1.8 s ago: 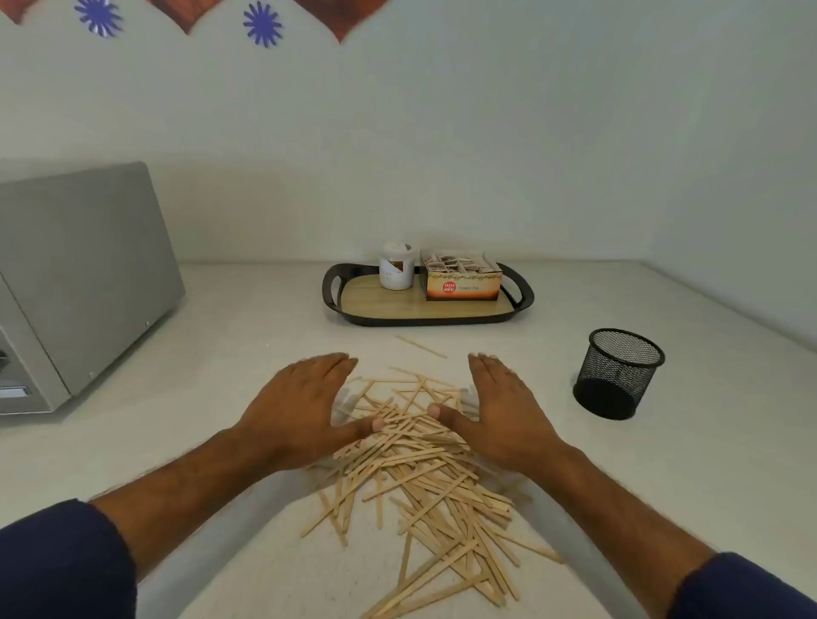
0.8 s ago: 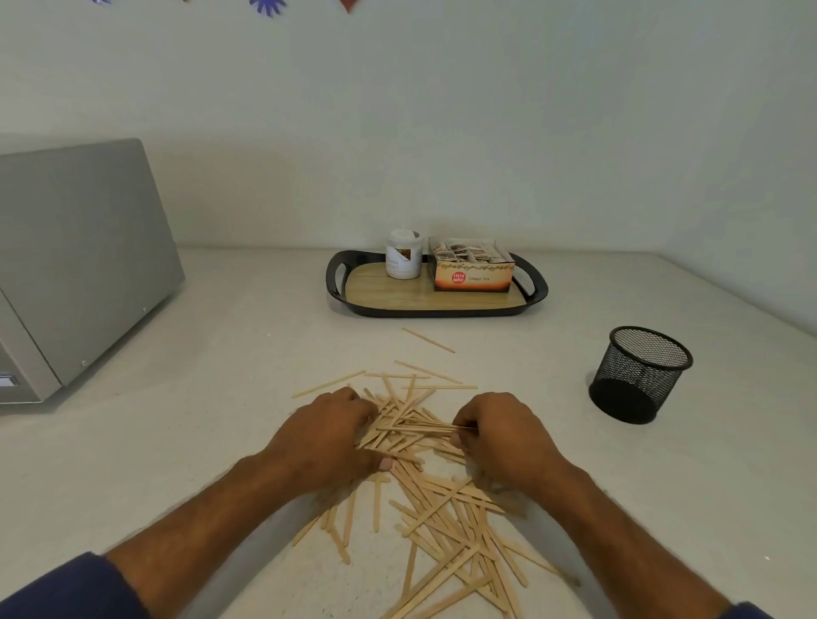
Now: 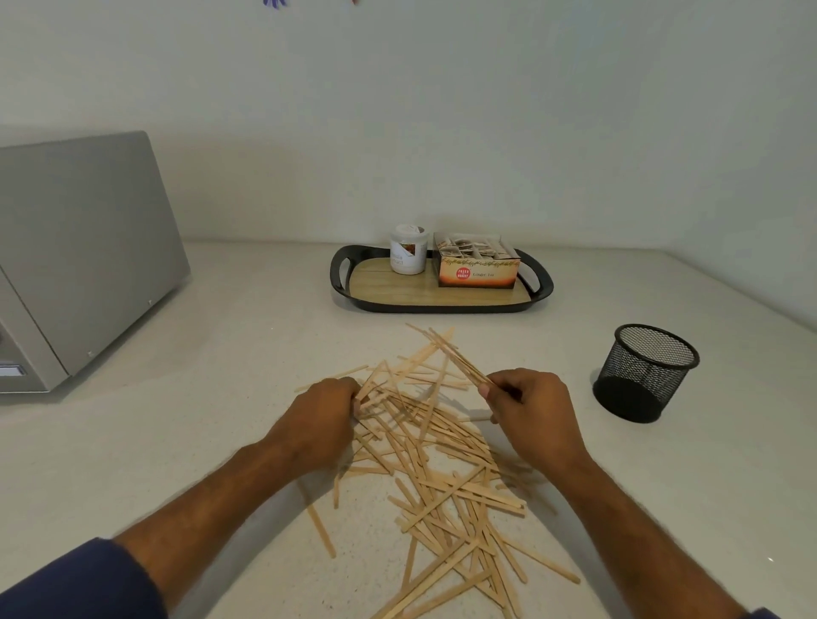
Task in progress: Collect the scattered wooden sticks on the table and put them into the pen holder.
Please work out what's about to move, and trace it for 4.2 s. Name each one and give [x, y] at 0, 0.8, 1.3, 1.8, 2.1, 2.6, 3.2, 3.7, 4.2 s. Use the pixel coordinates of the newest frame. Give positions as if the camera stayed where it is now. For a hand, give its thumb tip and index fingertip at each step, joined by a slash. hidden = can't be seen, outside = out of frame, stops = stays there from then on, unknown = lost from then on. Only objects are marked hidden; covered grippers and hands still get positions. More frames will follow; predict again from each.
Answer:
bunch of wooden sticks: [415, 376] [405, 362] [372, 366] [382, 327] [419, 365] [412, 358] [652, 291] [658, 358] hidden
left hand: [350, 406]/[357, 411] [429, 325]/[420, 348] [366, 312]/[381, 333] [381, 266]/[393, 304] [431, 301]/[438, 309] [395, 313]/[440, 340] [420, 494]/[439, 416] [410, 450]/[432, 398] [411, 433]/[418, 409]
right hand: [483, 383]/[476, 393] [419, 365]/[399, 367] [414, 376]/[406, 372] [452, 353]/[416, 364] [448, 361]/[417, 358] [424, 370]/[414, 362] [653, 291]/[651, 286] [672, 330]/[663, 323] [563, 326]/[570, 313]

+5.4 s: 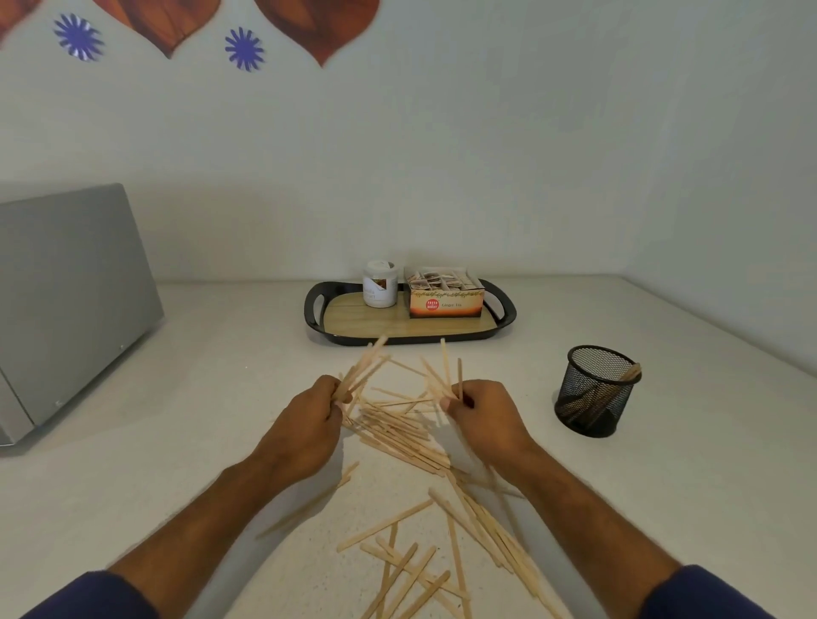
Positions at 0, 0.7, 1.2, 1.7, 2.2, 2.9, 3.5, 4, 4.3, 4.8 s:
bunch of wooden sticks: [357, 376] [426, 354] [462, 364] [569, 310] [624, 309] [594, 379] hidden hidden hidden hidden
bunch of wooden sticks: hidden hidden hidden [415, 437] [434, 444] [423, 441] [376, 367] [412, 397] [413, 405] [454, 368]
left hand: [337, 396]/[346, 406] [432, 401]/[425, 367] [453, 432]/[425, 359] [443, 448]/[424, 384] [439, 448]/[426, 433] [431, 435]/[412, 449] [378, 336]/[389, 331] [412, 324]/[421, 334] [397, 313]/[412, 341] [394, 387]/[389, 390]
right hand: [445, 397]/[450, 418] [416, 334]/[402, 355] [459, 335]/[439, 364] [567, 256]/[558, 289] [616, 261]/[607, 292] [606, 260]/[592, 289] [485, 336]/[460, 355] [431, 383]/[407, 385] [414, 379]/[395, 383] [461, 379]/[459, 369]

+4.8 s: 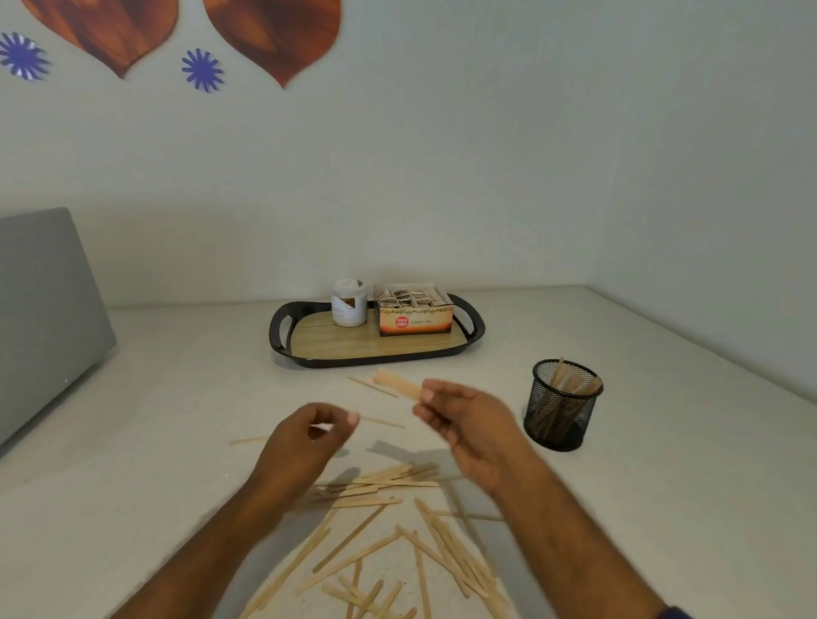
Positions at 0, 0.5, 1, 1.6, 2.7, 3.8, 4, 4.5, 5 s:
bunch of wooden sticks: [415, 391] [573, 341] [554, 379] hidden hidden hidden hidden hidden hidden
bunch of wooden sticks: [377, 482] [377, 482] [369, 490] [363, 484] [354, 498] [365, 385] [367, 381] [338, 366] [371, 427]
left hand: [354, 414]/[350, 415] [371, 536]/[354, 457] [366, 511]/[359, 462] [345, 494]/[350, 467] [351, 498]/[357, 468] [406, 391]/[398, 386] [374, 369]/[383, 389] [357, 332]/[364, 362] [385, 340]/[392, 354]
right hand: [423, 401]/[420, 391] [585, 334]/[577, 333] [543, 356]/[546, 351] [447, 434]/[446, 407] [370, 488]/[364, 490] [377, 400]/[361, 401] [372, 401]/[356, 393] [393, 388]/[368, 405] [389, 402]/[355, 401]

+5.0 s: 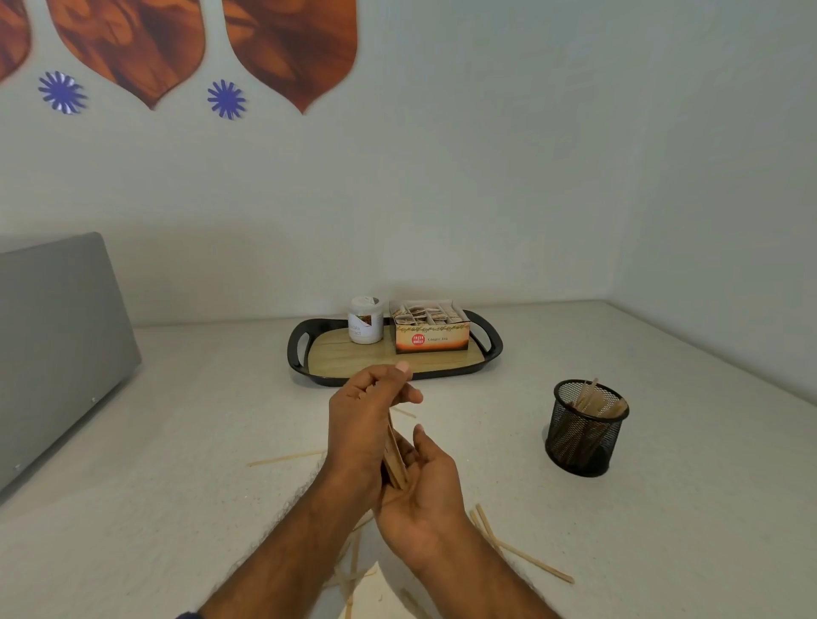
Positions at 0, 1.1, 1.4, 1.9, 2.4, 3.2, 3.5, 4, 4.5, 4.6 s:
bunch of wooden sticks: [393, 453] [579, 362] [611, 369] [586, 402] hidden hidden hidden hidden hidden hidden
bunch of wooden sticks: [494, 615] [494, 615] [494, 615] [494, 615] [494, 615] outside [471, 582] [458, 511] [436, 469] [426, 465]
left hand: [407, 364]/[414, 378] [360, 533]/[360, 492] [343, 518]/[358, 497] [345, 510]/[359, 511] [345, 502]/[355, 497] [348, 512]/[358, 504] [344, 514]/[356, 512] [340, 518]/[330, 517] [331, 478]/[341, 477] [341, 463]/[354, 462]
right hand: [410, 426]/[376, 425] [585, 365]/[583, 355] [630, 362]/[617, 363] [573, 374]/[572, 387] [562, 377]/[568, 368] [468, 612]/[504, 562] [487, 555]/[489, 548] [481, 492]/[483, 505] [456, 439]/[449, 438] [445, 439]/[437, 438]

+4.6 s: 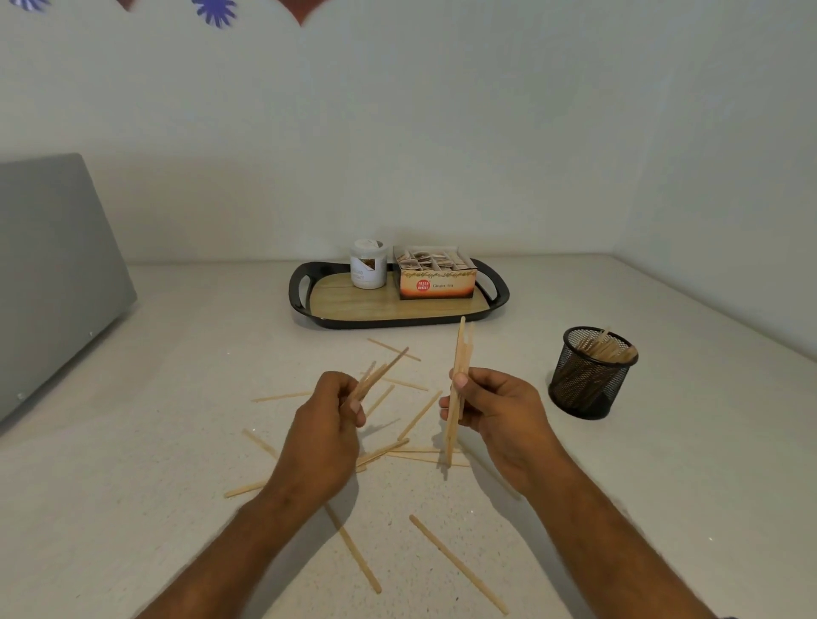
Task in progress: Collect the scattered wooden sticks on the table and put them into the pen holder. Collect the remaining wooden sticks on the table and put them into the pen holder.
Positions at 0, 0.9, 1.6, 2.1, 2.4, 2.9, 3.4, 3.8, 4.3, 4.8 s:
bunch of wooden sticks: [457, 392] [371, 382] [379, 392] [415, 391] [420, 433] [601, 307] [597, 350] hidden hidden hidden
left hand: [350, 398]/[364, 397] [355, 344]/[395, 363] [370, 338]/[416, 362] [325, 329]/[360, 329] [406, 368]/[443, 377] [360, 412]/[350, 394] [366, 420]/[356, 397] [372, 419]/[358, 400] [354, 413]/[332, 379] [353, 424]/[333, 386]
right hand: [456, 378]/[447, 377] [401, 370]/[398, 358] [398, 378]/[376, 389] [435, 402]/[432, 396] [427, 427]/[423, 419] [611, 303]/[606, 299] [590, 339]/[589, 333] [551, 308]/[578, 321] [523, 285]/[543, 279] [382, 366]/[397, 348]

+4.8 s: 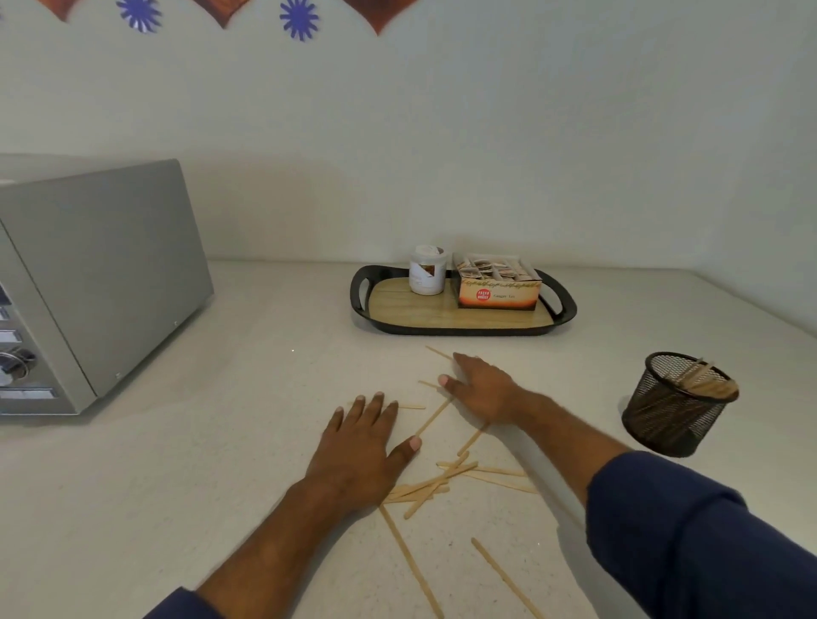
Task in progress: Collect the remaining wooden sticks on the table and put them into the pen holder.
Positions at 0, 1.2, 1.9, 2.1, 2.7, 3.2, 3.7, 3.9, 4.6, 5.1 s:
small bunch of wooden sticks: [428, 485] [434, 501] [427, 481] [429, 479] [407, 477] [398, 422] [356, 441] [365, 448] [366, 460] [351, 474]
pair of wooden sticks: hidden hidden hidden hidden hidden [429, 458] [429, 458] [417, 471] [461, 431] [485, 384]
left hand: [413, 435]/[393, 393] [428, 544]/[448, 467] [423, 481]/[417, 453] [422, 479]/[417, 456] [416, 462]/[421, 458] [389, 448]/[404, 427] [384, 504]/[367, 447] [390, 508]/[382, 453] [384, 479]/[373, 469] [369, 462]/[369, 465]
right hand: [442, 376]/[456, 359] [477, 509]/[463, 464] [491, 559]/[477, 470] [494, 562]/[491, 479] [487, 508]/[483, 465] [495, 496]/[529, 500] [441, 487]/[458, 419] [426, 493]/[423, 448] [497, 433]/[481, 444] [499, 395]/[488, 404]

